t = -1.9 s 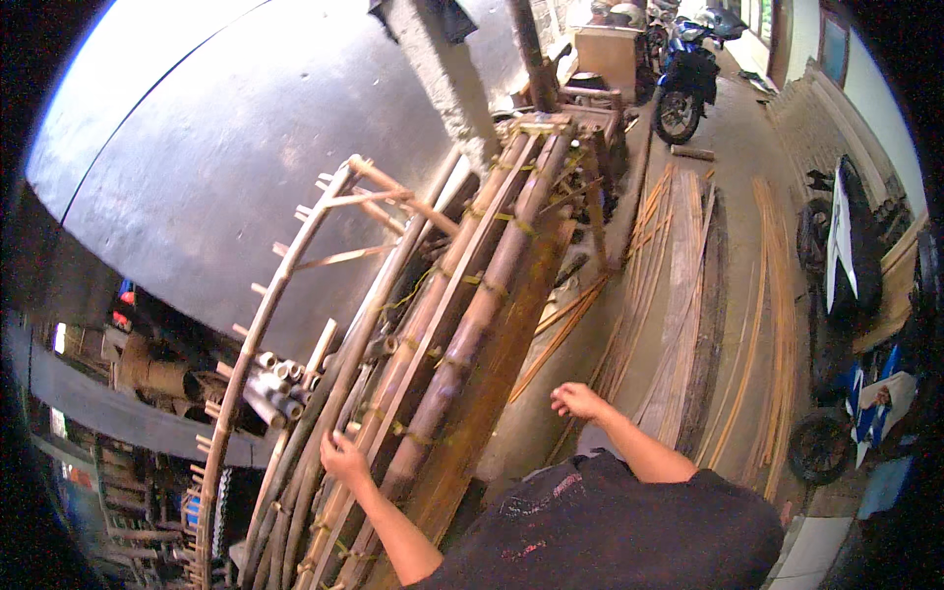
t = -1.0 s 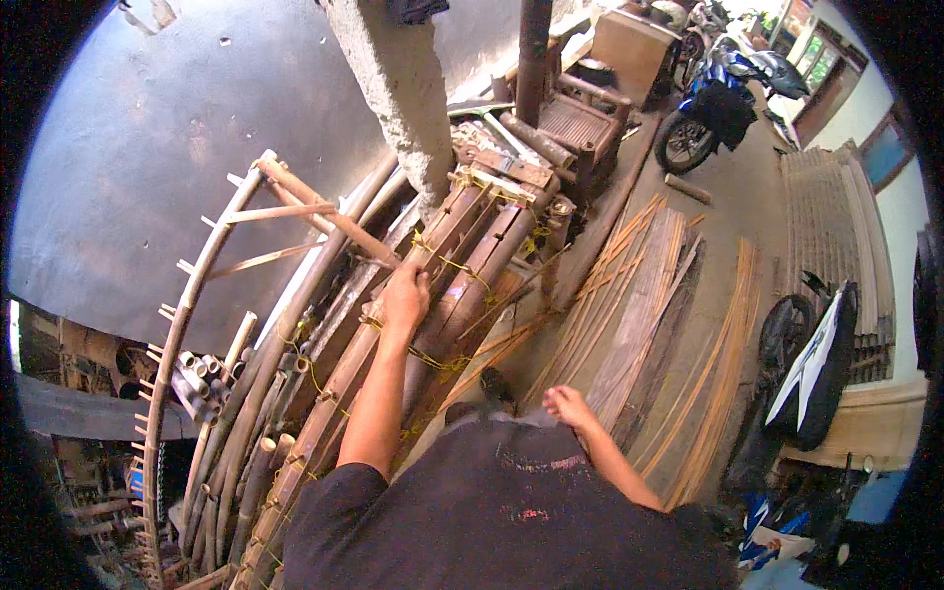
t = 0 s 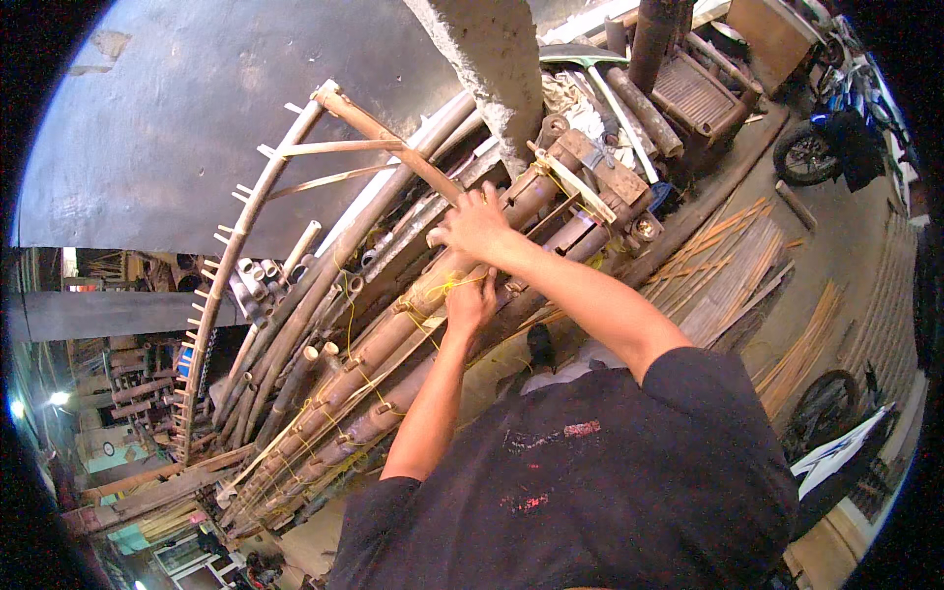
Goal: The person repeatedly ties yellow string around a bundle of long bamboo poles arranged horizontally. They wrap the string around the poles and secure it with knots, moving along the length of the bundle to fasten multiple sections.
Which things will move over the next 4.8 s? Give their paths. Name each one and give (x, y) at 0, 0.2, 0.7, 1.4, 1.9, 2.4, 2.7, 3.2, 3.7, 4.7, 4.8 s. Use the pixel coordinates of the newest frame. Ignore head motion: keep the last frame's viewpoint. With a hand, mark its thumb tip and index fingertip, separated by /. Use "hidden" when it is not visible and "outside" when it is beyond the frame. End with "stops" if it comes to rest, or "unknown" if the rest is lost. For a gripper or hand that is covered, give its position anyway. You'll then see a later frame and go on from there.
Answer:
thin bamboo strip: (420, 339) (419, 342) (465, 293) stops
yellow string: (568, 192) (568, 192) (568, 192) (578, 213) (581, 218) (596, 244) (584, 203) (522, 213) (577, 197) stops
yellow string: (460, 277) (432, 256) (496, 276) (491, 263) stops
yellow string: (422, 324) (422, 324) (422, 324) (422, 324) (422, 324) (422, 324) (422, 324) (422, 324) (422, 324) (432, 349) (352, 366)
left hand: (494, 273)/(490, 263) (490, 271)/(489, 270) (449, 213)/(445, 218) (560, 216)/(552, 212) (559, 219)/(553, 211) (560, 218)/(551, 212) (564, 217)/(557, 216) (564, 211)/(563, 205) (529, 161)/(536, 162) (445, 341)/(434, 326) (442, 335)/(433, 323)
right hand: (440, 232)/(456, 223) (422, 254)/(447, 260) (521, 360)/(539, 361) (605, 248)/(598, 254) (597, 260)/(596, 265) (602, 254)/(595, 265) (602, 215)/(609, 239) (506, 174)/(513, 158) (587, 277)/(603, 278) (451, 349)/(442, 356) (356, 381)/(357, 371)

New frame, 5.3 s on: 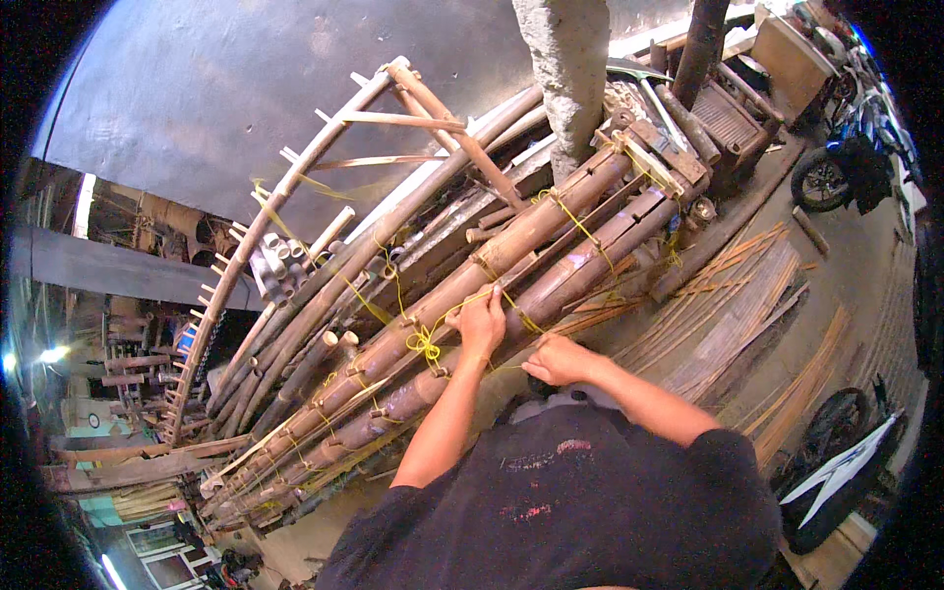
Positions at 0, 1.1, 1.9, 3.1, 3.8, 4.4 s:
yellow string: (420, 339) (356, 360) (428, 345) stops
yellow string: (367, 391) (367, 391) hidden (366, 408) (397, 363) (374, 384)
yellow string: (326, 420) (326, 420) (326, 420) (326, 420) (326, 420) (331, 442)
left hand: (494, 291)/(496, 293) (436, 343)/(433, 329) (400, 285)/(402, 284) (362, 379)/(371, 378) (200, 336)/(198, 335) (341, 416)/(335, 410)
right hand: (525, 368)/(545, 366) (356, 359)/(371, 353) (645, 387)/(635, 384) (381, 443)/(400, 445) (448, 441)/(436, 439) (380, 436)/(370, 435)

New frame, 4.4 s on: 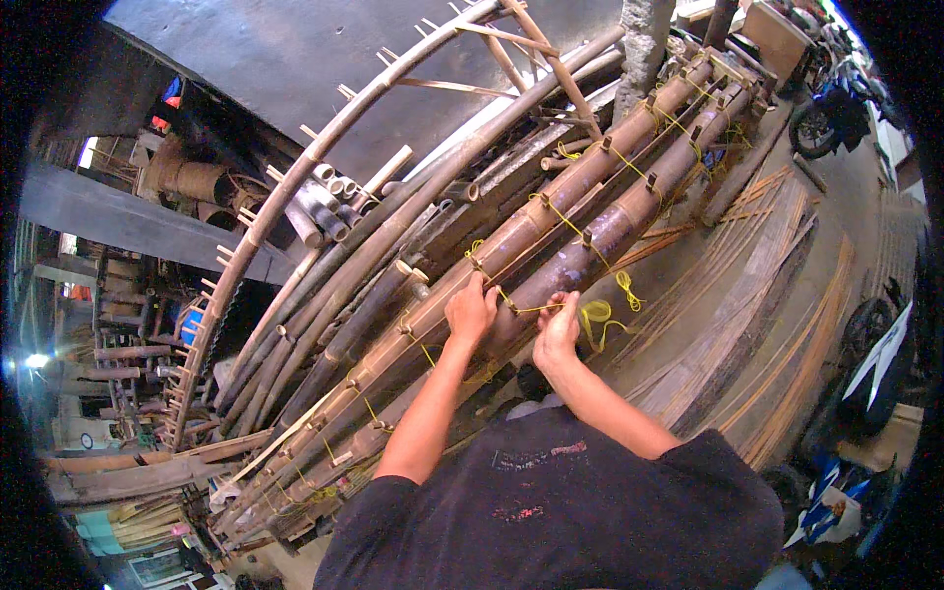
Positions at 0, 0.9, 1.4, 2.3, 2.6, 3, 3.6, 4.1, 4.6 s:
yellow string: (509, 302) (507, 279) (512, 293) (510, 289) (496, 272) (487, 288) stops
yellow string: (423, 348) (423, 348) (423, 348) (423, 348) (423, 348) (426, 358) (379, 339) (421, 354) (426, 350)
left hand: (495, 288)/(483, 284) (463, 229)/(475, 238) (456, 229)/(455, 234) (443, 219)/(443, 222) (450, 229)/(443, 230) (423, 349)/(419, 337) (421, 342)/(422, 341) (393, 285)/(395, 285) (380, 397)/(371, 385)
right hand: (568, 291)/(551, 295) (503, 363)/(516, 354) (543, 328)/(537, 330) (580, 397)/(572, 405) (581, 406)/(594, 394) (467, 379)/(454, 386) (363, 321)/(377, 338) (431, 417)/(444, 415) (414, 407)/(404, 411)

